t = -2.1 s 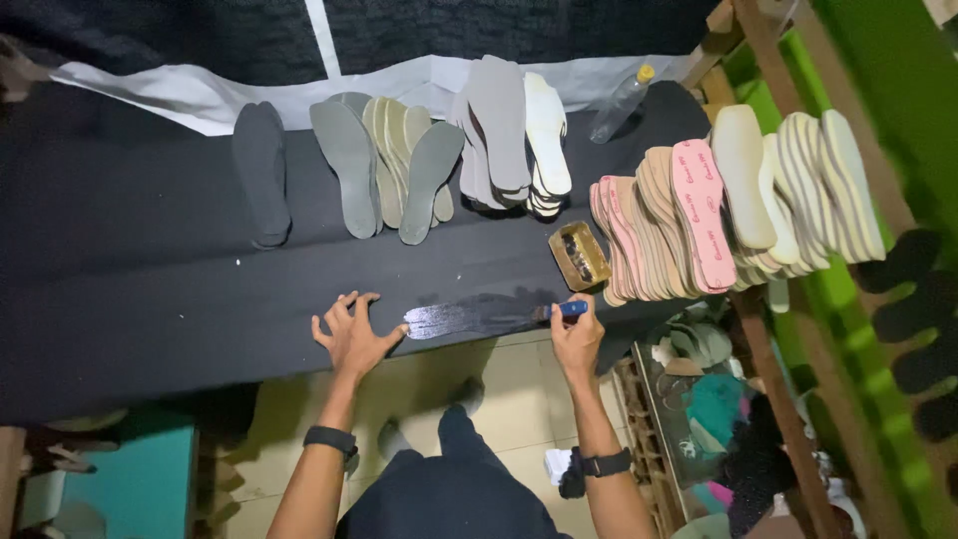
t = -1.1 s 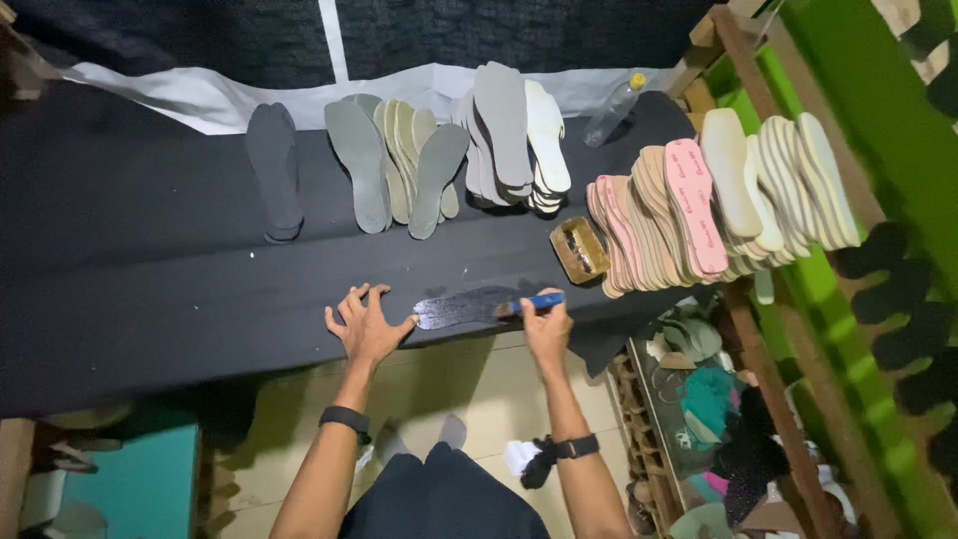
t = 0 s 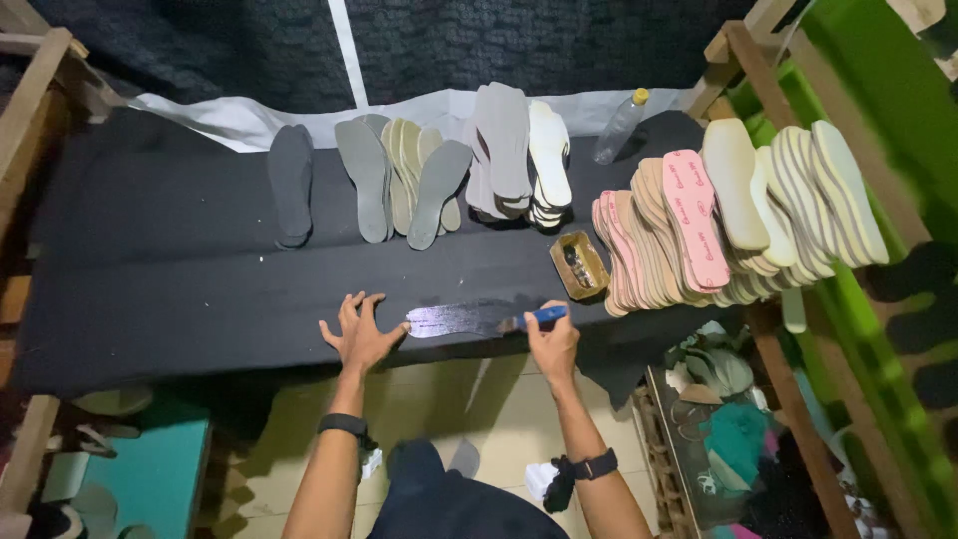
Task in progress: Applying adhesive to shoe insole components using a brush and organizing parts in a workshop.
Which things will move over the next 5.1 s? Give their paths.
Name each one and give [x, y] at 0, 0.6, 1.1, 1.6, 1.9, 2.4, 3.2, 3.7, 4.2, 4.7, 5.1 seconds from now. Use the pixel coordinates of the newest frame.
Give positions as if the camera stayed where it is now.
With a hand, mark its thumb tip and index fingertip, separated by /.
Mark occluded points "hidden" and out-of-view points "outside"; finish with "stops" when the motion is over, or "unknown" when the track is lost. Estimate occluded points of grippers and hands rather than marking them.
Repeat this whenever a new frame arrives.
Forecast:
blue-handled glue brush: [536, 317] [558, 314] [529, 320] [562, 315] [566, 313] [565, 306] [455, 304] [441, 310] [438, 309] [440, 307] [459, 301]
left hand: [411, 328]/[382, 299] [411, 331]/[381, 302] [409, 328]/[379, 299] [412, 329]/[383, 301] [411, 329]/[382, 301] [411, 342]/[383, 303] [411, 341]/[380, 299] stops
right hand: [532, 313]/[548, 311] [556, 309]/[573, 306] [528, 316]/[543, 312] [558, 308]/[573, 304] [558, 309]/[576, 304] [557, 300]/[573, 298] [449, 300]/[464, 294] [435, 306]/[451, 298] [434, 306]/[447, 298] [433, 305]/[447, 298] [453, 298]/[469, 292]

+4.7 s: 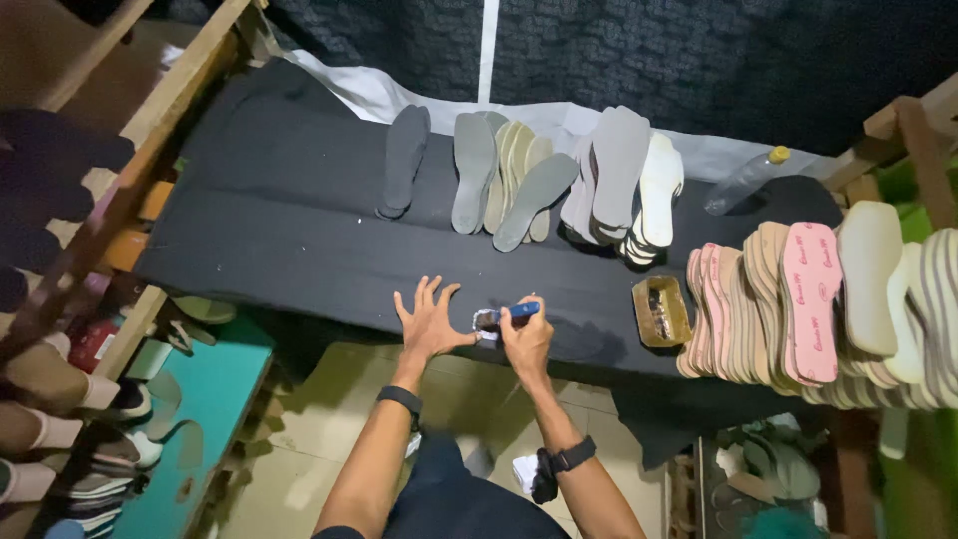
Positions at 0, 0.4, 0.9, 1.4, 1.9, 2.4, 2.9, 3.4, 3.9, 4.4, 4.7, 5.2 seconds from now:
blue-handled glue brush: [510, 313] [530, 313] [725, 355] [705, 317] [713, 314] hidden hidden hidden hidden hidden hidden hidden
black insole: [545, 334] [545, 334] [545, 334] [561, 343] [533, 356] [408, 320] [285, 258] [180, 173] [114, 90] [97, 95] [87, 93] [96, 110]
left hand: [478, 342]/[455, 287] [478, 342]/[455, 289] [482, 347]/[458, 296] [519, 364]/[527, 309] [523, 380]/[501, 355] [421, 334]/[383, 331] [304, 287]/[251, 278] [200, 219]/[159, 202] [165, 132]/[114, 113] [153, 132]/[127, 121] [173, 149]/[150, 136] [179, 168]/[156, 150]
right hand: [505, 309]/[520, 306] [526, 308]/[542, 306] [718, 347]/[738, 354] [701, 320]/[737, 317] [584, 375]/[592, 376] [432, 318]/[430, 307] [319, 265]/[320, 252] [227, 186]/[229, 171] [127, 75]/[118, 66] [91, 73]/[100, 76] [80, 70]/[80, 66] [85, 85]/[90, 82]

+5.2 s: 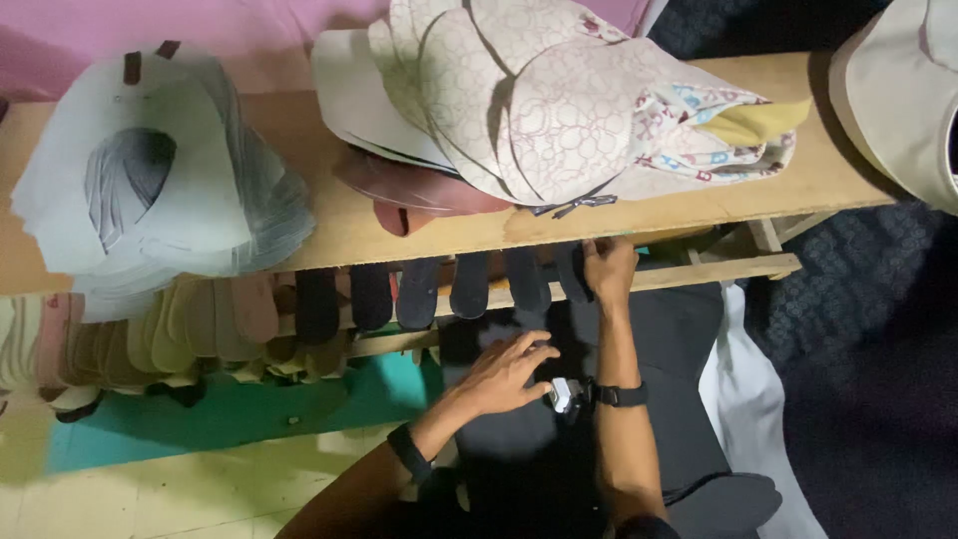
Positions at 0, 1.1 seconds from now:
black insole: [569, 260] [633, 297]
left hand: [546, 390]/[555, 354] [509, 449]/[526, 418]
right hand: [588, 239]/[594, 236] [646, 430]/[638, 428]

